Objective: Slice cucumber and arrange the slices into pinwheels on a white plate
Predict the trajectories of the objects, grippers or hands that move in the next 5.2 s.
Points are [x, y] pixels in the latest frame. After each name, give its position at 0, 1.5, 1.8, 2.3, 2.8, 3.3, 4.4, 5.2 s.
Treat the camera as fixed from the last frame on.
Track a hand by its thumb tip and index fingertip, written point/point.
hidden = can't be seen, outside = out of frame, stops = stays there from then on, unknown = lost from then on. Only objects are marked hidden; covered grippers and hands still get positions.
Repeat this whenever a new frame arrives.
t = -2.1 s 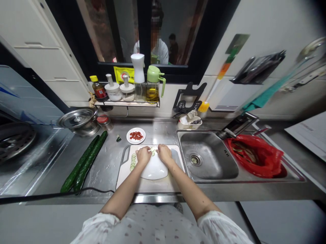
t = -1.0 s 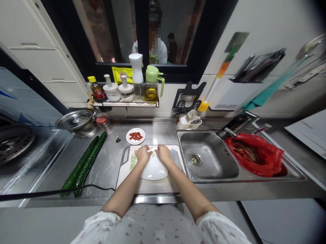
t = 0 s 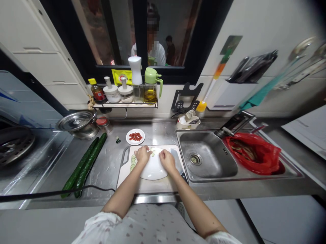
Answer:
thin cucumber slice: hidden [132, 169] [132, 169] [133, 168] [140, 166] [150, 166] [153, 164] [155, 164]
left hand: [150, 151]/[149, 150] [129, 173]/[127, 171] [132, 170]/[129, 170] [131, 171]/[132, 169] [140, 166]/[137, 163] [150, 165]/[147, 158] [153, 164]/[152, 167] [156, 164]/[154, 163]
right hand: [161, 153]/[160, 155] [165, 167]/[165, 169] [165, 167]/[164, 169] [165, 167]/[164, 169] [162, 164]/[161, 165] [153, 165]/[151, 162] [157, 166]/[153, 164] [157, 163]/[158, 168]

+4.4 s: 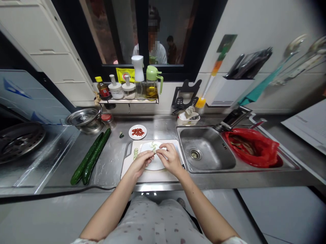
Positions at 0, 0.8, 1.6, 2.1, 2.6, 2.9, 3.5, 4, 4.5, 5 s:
thin cucumber slice: [155, 152] [157, 153] [161, 157] [162, 157] [163, 157] [163, 156] stops
left hand: [155, 152]/[154, 156] [157, 152]/[156, 152] [161, 158]/[160, 158] [161, 157]/[160, 157] [162, 156]/[162, 155] [162, 155]/[162, 153] stops
right hand: [158, 153]/[155, 152] [158, 152]/[159, 156] [164, 158]/[164, 160] [164, 157]/[164, 158] [165, 160]/[165, 161] [165, 159]/[165, 159] stops

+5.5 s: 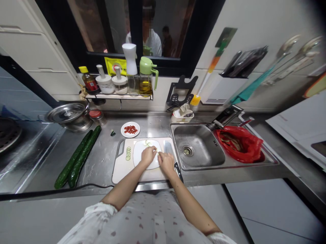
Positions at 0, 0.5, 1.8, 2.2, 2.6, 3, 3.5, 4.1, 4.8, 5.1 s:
thin cucumber slice: hidden hidden [128, 157] [128, 157] [128, 157] [128, 157] [130, 156] [143, 156] stops
left hand: [156, 151]/[156, 150] [155, 151]/[156, 150] [126, 161]/[126, 159] [127, 158]/[124, 158] [128, 158]/[125, 158] [127, 159]/[125, 157] [129, 155]/[128, 153] [142, 156]/[138, 150] [142, 156]/[141, 155] [143, 157]/[140, 154]
right hand: [159, 155]/[159, 153] [159, 156]/[158, 154] [167, 160]/[166, 158] [164, 161]/[162, 159] [164, 163]/[162, 161] [164, 163]/[162, 162] [163, 161]/[161, 160] [145, 156]/[144, 157] [147, 157]/[148, 159] [145, 158]/[146, 159]

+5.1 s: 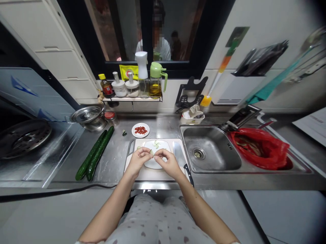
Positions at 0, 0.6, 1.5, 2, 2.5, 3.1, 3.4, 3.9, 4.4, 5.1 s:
thin cucumber slice: [153, 155] [153, 154] [162, 149] [165, 151] [166, 151] stops
left hand: [154, 155]/[150, 152] [154, 155]/[150, 148] [163, 149]/[160, 148] [165, 154]/[163, 153] [164, 153]/[164, 153] [164, 152]/[164, 152] [165, 152]/[164, 152] stops
right hand: [155, 156]/[156, 157] [155, 155]/[156, 157] [166, 147]/[165, 148] [169, 150]/[167, 151] [169, 150]/[167, 150] [171, 148]/[170, 147] [170, 151]/[171, 150] stops

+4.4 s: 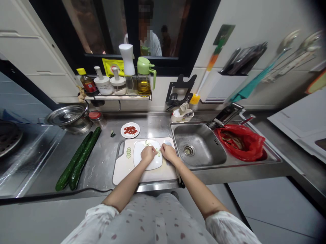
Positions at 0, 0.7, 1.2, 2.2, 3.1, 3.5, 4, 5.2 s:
thin cucumber slice: hidden hidden hidden [128, 155] [128, 155] [128, 155] [128, 155] [141, 158]
left hand: [157, 152]/[155, 152] [157, 153]/[154, 151] [157, 152]/[154, 151] [155, 150]/[154, 150] [128, 158]/[127, 157] [128, 156]/[125, 155] [128, 156]/[127, 155] [141, 155]/[138, 147]
right hand: [161, 148]/[162, 148] [161, 150]/[163, 151] [161, 153]/[162, 151] [162, 151]/[163, 150] [167, 158]/[166, 158] [167, 161]/[166, 161] [167, 162]/[166, 162] [143, 156]/[143, 156]

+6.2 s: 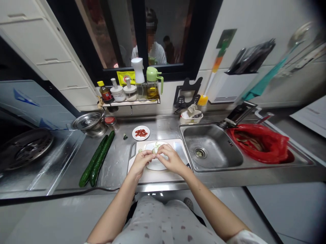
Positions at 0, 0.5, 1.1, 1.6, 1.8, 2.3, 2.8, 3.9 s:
thin cucumber slice: [155, 156] [156, 153] [158, 160] [158, 164] stops
left hand: [156, 154]/[154, 155] [156, 154]/[154, 150] [157, 161]/[157, 157] [155, 164]/[157, 160] [155, 164]/[157, 160] [156, 164]/[157, 162] [156, 163]/[157, 162] [150, 161]/[151, 159]
right hand: [157, 155]/[157, 157] [158, 155]/[159, 157] [160, 161]/[159, 163] [161, 164]/[161, 166] [160, 164]/[161, 165] [160, 165]/[160, 165] [160, 167]/[159, 166] [161, 164]/[160, 162]

